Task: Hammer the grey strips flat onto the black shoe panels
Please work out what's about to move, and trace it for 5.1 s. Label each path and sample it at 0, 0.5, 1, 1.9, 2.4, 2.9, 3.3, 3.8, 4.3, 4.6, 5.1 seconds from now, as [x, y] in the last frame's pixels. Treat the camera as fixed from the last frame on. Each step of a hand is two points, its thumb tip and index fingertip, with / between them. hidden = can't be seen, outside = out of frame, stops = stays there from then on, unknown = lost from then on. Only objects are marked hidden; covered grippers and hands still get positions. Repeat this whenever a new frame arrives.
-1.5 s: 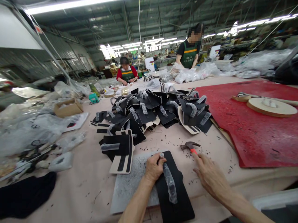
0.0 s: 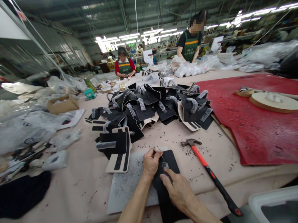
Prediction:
red and black claw hammer: [210, 173] [210, 173] [212, 175] [210, 161] [208, 166] [210, 163] stops
small metal punch tool: [158, 152] [160, 153] [162, 156] [164, 156] [163, 156] [153, 150] [147, 158] [148, 156] [149, 154] [142, 155] [154, 150]
black panel with grey strip: [172, 186] [172, 186] [173, 188] [173, 188] [173, 188] [172, 188] [172, 167] hidden hidden hidden hidden
black panel with grey strip: [112, 144] [112, 144] [112, 144] [112, 144] [112, 144] [112, 144] [112, 144] [112, 144] [107, 135] [167, 164] [170, 184]
left hand: [160, 151]/[161, 153] [162, 153]/[163, 154] [164, 157]/[166, 158] [164, 159]/[166, 161] [164, 159]/[166, 159] [156, 149]/[158, 152] [152, 155]/[153, 160] unknown
right hand: [163, 175]/[163, 170] [164, 174]/[163, 169] [199, 168]/[199, 161] [203, 159]/[204, 163] [200, 161]/[199, 158] [170, 180]/[164, 177] [176, 147]/[173, 142] [102, 166]/[101, 153] [108, 134]/[111, 134] [164, 154]/[163, 148] [169, 177]/[166, 165]

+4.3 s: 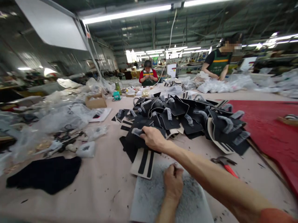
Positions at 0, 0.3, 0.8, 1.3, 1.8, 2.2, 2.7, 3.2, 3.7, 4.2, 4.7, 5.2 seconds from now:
red and black claw hammer: [240, 184] [240, 184] [240, 184] [240, 184] [240, 184] [240, 184] [240, 184] [255, 205] [263, 188] [267, 202] [248, 203] [249, 200]
small metal punch tool: [176, 167] [169, 165] [183, 164] [191, 166] [188, 166] [189, 167] [189, 167] [192, 171] [194, 170] [194, 172] [194, 172] [176, 157]
black panel with grey strip: [140, 136] [202, 183] [202, 210] [203, 207] [203, 207] [203, 209] [204, 210] [206, 212] [206, 212] [206, 212] [206, 212] [197, 206]
left hand: [179, 169]/[180, 174] [172, 165]/[173, 167] [187, 165]/[187, 166] [194, 167]/[194, 168] [191, 168]/[191, 169] [192, 168]/[192, 169] [192, 168]/[192, 169] [194, 173]/[197, 175] [194, 174]/[198, 176] [193, 174]/[198, 177] [194, 174]/[198, 177] [177, 153]/[177, 156]
right hand: [143, 135]/[145, 136] [203, 171]/[199, 164] [205, 201]/[197, 185] [200, 191]/[194, 192] [198, 194]/[193, 192] [198, 194]/[193, 192] [198, 194]/[191, 191] [255, 204]/[258, 206] [257, 190]/[255, 197] [267, 202]/[270, 212] [238, 195]/[231, 183] [211, 197]/[204, 190]

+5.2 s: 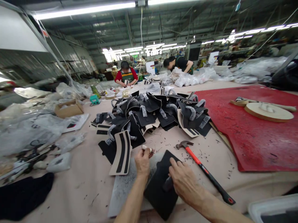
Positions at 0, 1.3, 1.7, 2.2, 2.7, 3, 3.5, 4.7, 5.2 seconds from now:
red and black claw hammer: [205, 170] [205, 170] [205, 170] [205, 170] [205, 170] [202, 170] [195, 165] [205, 169] [205, 169]
small metal punch tool: [147, 149] [157, 156] [156, 155] [157, 156] [161, 158] [160, 158] [162, 159] [151, 153] hidden
black panel with grey strip: [165, 185] [168, 187] [171, 188] [171, 188] [171, 189] [171, 189] [171, 189] [170, 189] [138, 168]
left hand: [148, 145]/[149, 148] [159, 156]/[160, 157] [158, 154]/[159, 156] [159, 155]/[161, 157] [162, 160]/[165, 160] [162, 159]/[165, 160] [162, 161]/[165, 161] [154, 152]/[155, 155] unknown
right hand: [175, 174]/[171, 171] [161, 174]/[163, 169] [163, 173]/[165, 168] [163, 173]/[164, 168] [193, 165]/[196, 159] [198, 168]/[198, 170] [192, 166]/[198, 172] [174, 187]/[161, 183] [151, 153]/[146, 145]

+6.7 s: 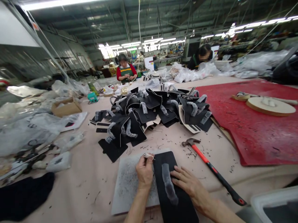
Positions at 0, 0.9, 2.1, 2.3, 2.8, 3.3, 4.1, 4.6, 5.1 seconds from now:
red and black claw hammer: [212, 170] [212, 170] [198, 157] [200, 145] [204, 159] [212, 172] stops
small metal punch tool: [149, 156] [159, 151] [163, 153] [163, 153] [163, 154] [158, 150] [154, 149] [160, 150] [163, 152]
black panel with grey strip and striped beige back: [172, 187] [174, 182] [174, 183] [174, 183] [174, 183] [174, 183] [175, 180] [176, 183] [176, 183]
left hand: [151, 155]/[152, 155] [161, 151]/[162, 151] [163, 155]/[166, 156] [163, 155]/[166, 157] [164, 155]/[166, 157] [160, 151]/[161, 153] [157, 148]/[158, 150] [162, 150]/[163, 152] [165, 153]/[167, 153]
right hand: [180, 194]/[170, 183] [178, 188]/[171, 178] [193, 158]/[196, 164] [196, 148]/[199, 153] [200, 160]/[203, 166] [174, 185]/[166, 184] [172, 166]/[169, 156] [171, 173]/[168, 168] [170, 173]/[169, 169]

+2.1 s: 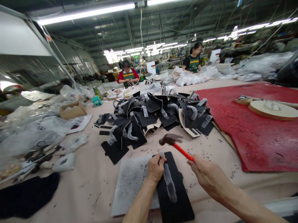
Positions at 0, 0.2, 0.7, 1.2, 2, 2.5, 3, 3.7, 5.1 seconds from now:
red and black claw hammer: [196, 162] [195, 149] [203, 164] [210, 177] [210, 177] [210, 177] [210, 177] [209, 177] [203, 166]
small metal punch tool: [162, 157] [162, 157] [162, 158] [157, 154] [154, 152] [159, 154] [162, 156] [165, 158] [166, 158]
left hand: [163, 159]/[166, 160] [163, 159]/[166, 161] [163, 159]/[166, 161] [159, 155]/[160, 157] [156, 152]/[157, 153] [162, 154]/[163, 156] [164, 157]/[166, 157] [166, 160]/[168, 162] [167, 161]/[169, 163]
right hand: [190, 162]/[194, 168] [191, 152]/[195, 157] [199, 164]/[203, 171] [172, 190]/[164, 188] [171, 170]/[168, 160] [170, 177]/[168, 172] [169, 177]/[168, 174] [205, 175]/[206, 175] [186, 172]/[180, 161]

